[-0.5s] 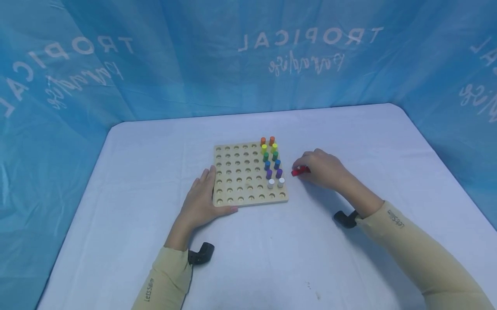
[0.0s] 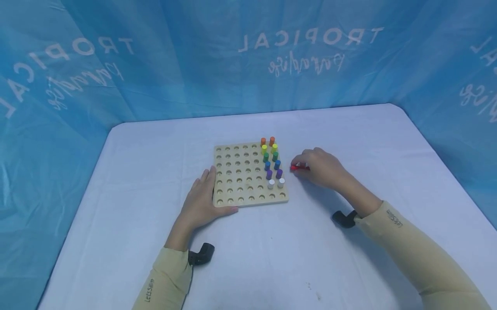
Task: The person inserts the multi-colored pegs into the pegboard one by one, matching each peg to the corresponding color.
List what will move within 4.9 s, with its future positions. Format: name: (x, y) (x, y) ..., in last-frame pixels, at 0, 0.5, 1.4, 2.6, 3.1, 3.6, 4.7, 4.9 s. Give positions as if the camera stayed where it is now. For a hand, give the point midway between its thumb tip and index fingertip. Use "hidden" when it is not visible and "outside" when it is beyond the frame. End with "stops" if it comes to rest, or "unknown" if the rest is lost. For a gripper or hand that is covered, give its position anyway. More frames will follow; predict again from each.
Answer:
red wooden peg: (297, 169) (295, 159) (294, 161) (275, 189) (274, 191) stops
right hand: (296, 170) (295, 163) (293, 164) (275, 193) (273, 197) (273, 199) (291, 170) (303, 166)

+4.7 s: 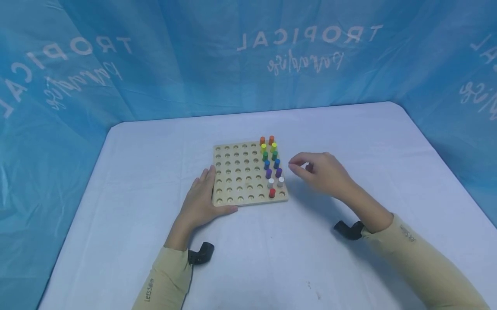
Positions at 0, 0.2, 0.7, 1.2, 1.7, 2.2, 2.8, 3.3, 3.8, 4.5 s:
red wooden peg: hidden hidden (309, 170) (307, 168) (300, 162) (291, 166) (287, 178) (284, 187) (284, 189) hidden
right hand: (290, 169) (303, 165) (309, 173) (307, 170) (299, 166) (290, 169) (287, 182) (283, 192) (283, 195) unknown

